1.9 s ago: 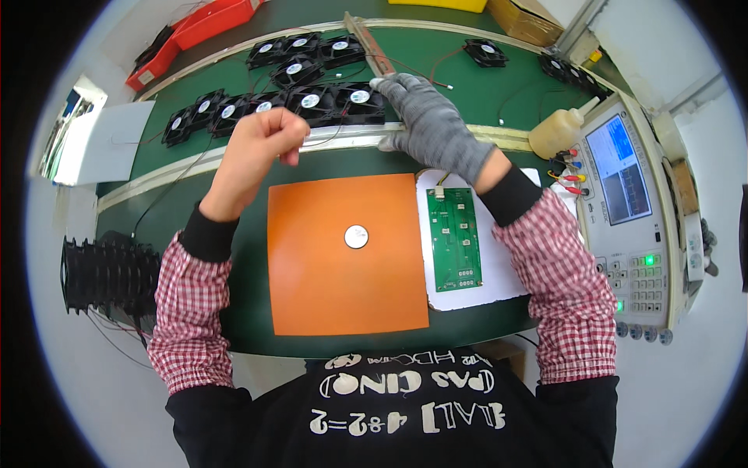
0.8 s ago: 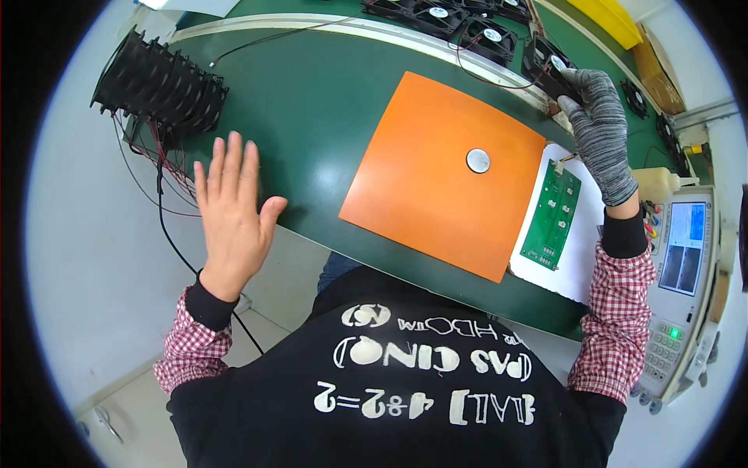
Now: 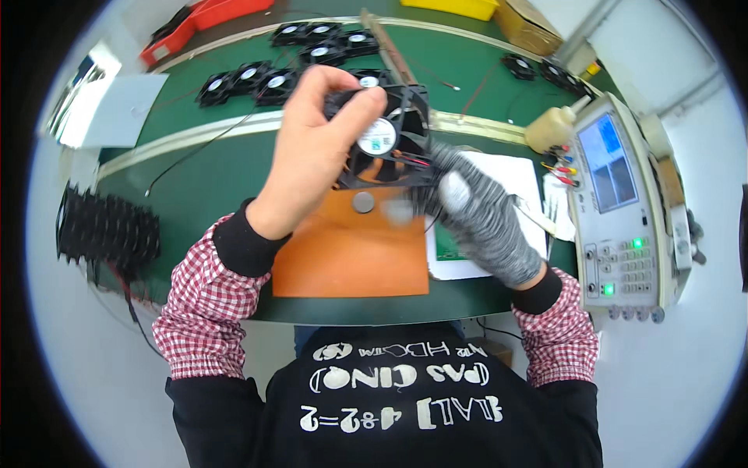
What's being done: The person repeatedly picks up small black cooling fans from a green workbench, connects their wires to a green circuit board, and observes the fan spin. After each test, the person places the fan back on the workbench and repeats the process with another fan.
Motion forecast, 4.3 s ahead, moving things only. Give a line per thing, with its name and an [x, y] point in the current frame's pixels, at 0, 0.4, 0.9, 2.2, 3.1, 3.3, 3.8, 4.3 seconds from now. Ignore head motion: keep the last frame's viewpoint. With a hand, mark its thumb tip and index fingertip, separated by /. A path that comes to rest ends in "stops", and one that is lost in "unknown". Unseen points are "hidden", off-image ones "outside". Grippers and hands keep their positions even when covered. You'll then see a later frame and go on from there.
small black cooling fan: [380, 137] [323, 101] [402, 198] [505, 150] [517, 42] stops
small black cooling fan: [368, 82] [368, 82] [368, 82] [368, 82] [356, 91] [391, 160] [345, 179] [376, 204]
left hand: [380, 96]/[368, 97] [286, 99]/[290, 108] [388, 258]/[399, 165] [445, 188]/[463, 102] [375, 153]/[343, 56] [410, 200]/[371, 89] [333, 148]/[333, 138] [377, 248]/[387, 170]
right hand: [448, 169]/[436, 129] [476, 202]/[472, 195] [467, 210]/[461, 201] [467, 209]/[461, 202] [448, 265]/[446, 185] [447, 256]/[424, 208] [472, 203]/[470, 197] [465, 211]/[456, 203]

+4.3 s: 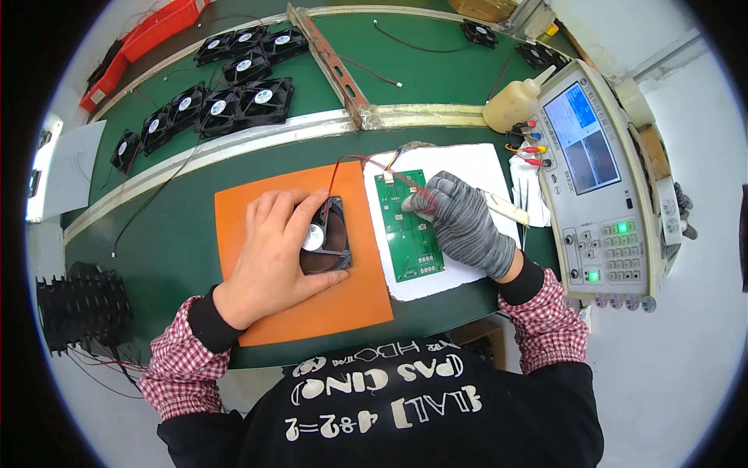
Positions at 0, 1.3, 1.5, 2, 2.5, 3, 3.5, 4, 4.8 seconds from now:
small black cooling fan: [318, 236] [521, 33] stops
small black cooling fan: [264, 101] [374, 151] [352, 172] [299, 229] [319, 241] [284, 359] [464, 10] stops
small black cooling fan: [219, 111] [219, 111] [219, 111] [219, 111] [219, 111] [219, 111] [299, 90] [125, 102] [317, 237]
left hand: [334, 274]/[325, 192] [354, 188]/[386, 144] [360, 344]/[392, 341] [283, 224]/[311, 203] [315, 281]/[305, 212] [315, 359]/[281, 264] [310, 109]/[308, 61] [144, 83]/[121, 86] [324, 267]/[317, 209]
right hand: [423, 213]/[411, 207] [444, 198]/[462, 154] [410, 264]/[386, 242] [421, 214]/[419, 202] [417, 217]/[425, 208] [417, 217]/[422, 207] [435, 197]/[440, 163] [439, 297]/[433, 292] [420, 214]/[416, 207]

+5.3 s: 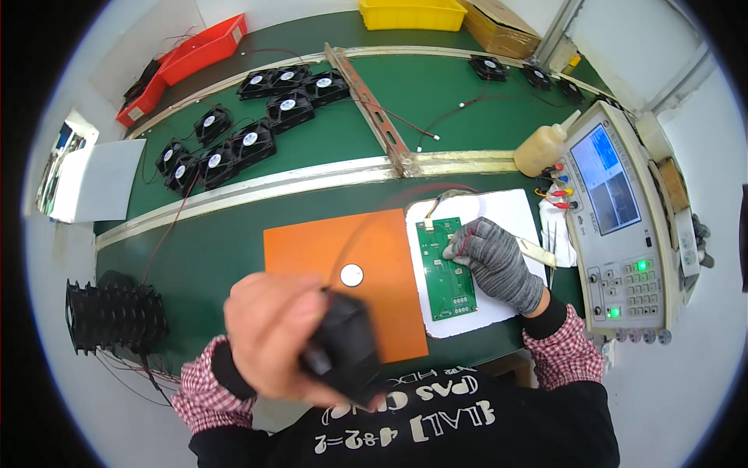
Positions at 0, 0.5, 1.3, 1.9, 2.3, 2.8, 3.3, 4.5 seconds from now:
small black cooling fan: [341, 345] [465, 99] stops
small black cooling fan: [289, 109] [287, 109] [417, 376] [356, 290] [360, 293] [358, 387] [470, 80] [470, 80]
small black cooling fan: [251, 143] [251, 143] [251, 143] [251, 143] [251, 143] [251, 143] [353, 170] [362, 284]
left hand: [374, 381]/[338, 286] [312, 130]/[292, 92] [382, 395]/[414, 397] [322, 273]/[356, 251] [369, 321]/[370, 252] [375, 423]/[356, 320] [365, 195]/[360, 141] [369, 325]/[366, 242]
right hand: [455, 261]/[450, 253] [473, 232]/[481, 213] [419, 328]/[388, 305] [456, 254]/[453, 247] [455, 260]/[454, 250] [451, 262]/[451, 251] [470, 250]/[484, 217] [459, 255]/[458, 248]

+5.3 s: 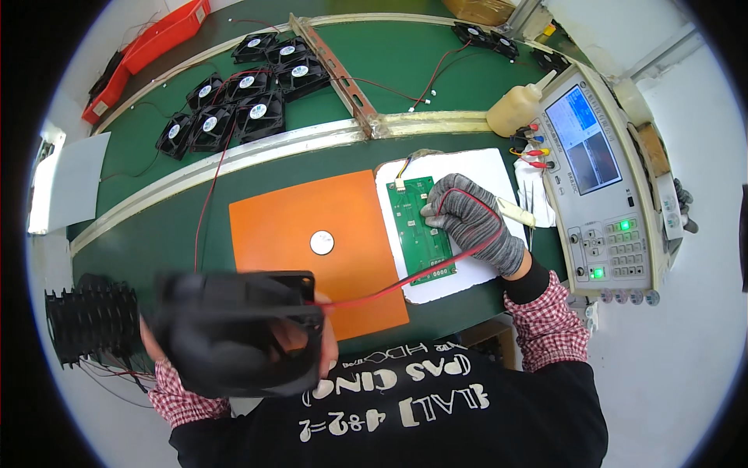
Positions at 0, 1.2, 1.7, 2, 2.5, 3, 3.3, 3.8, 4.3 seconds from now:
small black cooling fan: [240, 333] [454, 42] stops
small black cooling fan: [259, 116] [216, 133] [331, 243] [336, 244] [325, 391] [307, 332] [489, 38] stops
small black cooling fan: [212, 126] [212, 126] [212, 126] [212, 126] [212, 126] [212, 126] [269, 173] [421, 287] [308, 234]
left hand: [297, 360]/[290, 280] [209, 198]/[209, 190] [338, 283]/[322, 223] [346, 286]/[336, 206] [319, 398]/[318, 322] [327, 323]/[287, 264] [330, 104]/[278, 66] [379, 333]/[413, 324] [275, 236]/[309, 214]
right hand: [425, 226]/[427, 213] [434, 211]/[433, 199] [423, 222]/[427, 211] [424, 223]/[432, 212] [422, 226]/[435, 217] [422, 226]/[426, 215] [433, 205]/[441, 190] [412, 254]/[388, 222] [428, 206]/[426, 203]

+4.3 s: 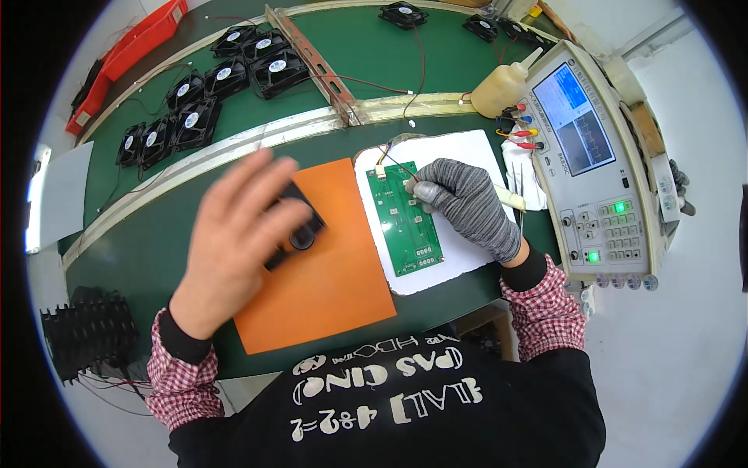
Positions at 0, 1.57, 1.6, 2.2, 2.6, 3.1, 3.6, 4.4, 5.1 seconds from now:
small black cooling fan: [289, 225] [300, 333] [324, 339] [476, 20] stops
small black cooling fan: [279, 71] [279, 71] [279, 71] [285, 70] [331, 126] [294, 118] [252, 188] [325, 237] [256, 342]
small black cooling fan: [265, 46] [265, 46] [265, 46] [265, 46] [292, 65] [274, 66] stops
left hand: [258, 228]/[291, 203] [323, 354]/[258, 276] [318, 347]/[238, 291] [293, 84]/[285, 52] [326, 143]/[331, 100] [302, 157]/[293, 149] [264, 216]/[246, 184] [331, 271]/[327, 196] [156, 290]/[303, 308]
right hand: [417, 192]/[415, 188] [415, 208]/[411, 203] [412, 208]/[408, 203] [420, 186]/[420, 162] [400, 214]/[420, 137] [361, 181]/[356, 104] [423, 192]/[416, 190] [402, 209]/[416, 198] [402, 211]/[411, 198]

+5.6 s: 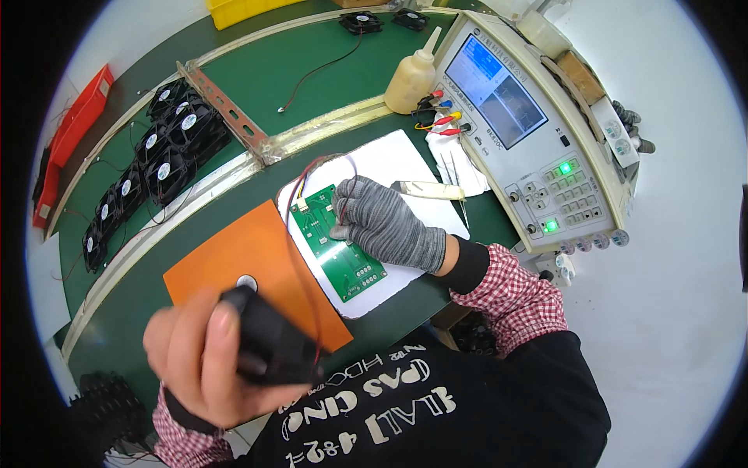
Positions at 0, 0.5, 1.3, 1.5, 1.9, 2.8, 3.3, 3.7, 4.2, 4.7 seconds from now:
small black cooling fan: [269, 339] [330, 26] [330, 26] [330, 26] [330, 26] hidden hidden hidden hidden hidden
small black cooling fan: [192, 125] [192, 125] [180, 286] [111, 244] [261, 287] [249, 291] [253, 291] [255, 307] [272, 312] [279, 307]
metal tweezers: [453, 185] [453, 185] [453, 185] [453, 185] [453, 185] [453, 185] [453, 185] [453, 185] [385, 272] [310, 284]
left hand: [310, 376]/[223, 311] [195, 165]/[175, 150] [180, 298]/[175, 244] [141, 258]/[95, 210] [289, 321]/[259, 244] [279, 315]/[231, 238] [278, 322]/[239, 238] [274, 345]/[260, 255] [294, 335]/[253, 268] [301, 336]/[262, 273]
right hand: [338, 236]/[343, 219] [347, 204]/[352, 188] [358, 228]/[330, 221] [360, 204]/[349, 195] [349, 227]/[352, 219] [357, 227]/[352, 219] [349, 229]/[347, 216] [415, 188]/[400, 169] [375, 279]/[370, 257] [318, 292]/[317, 272]

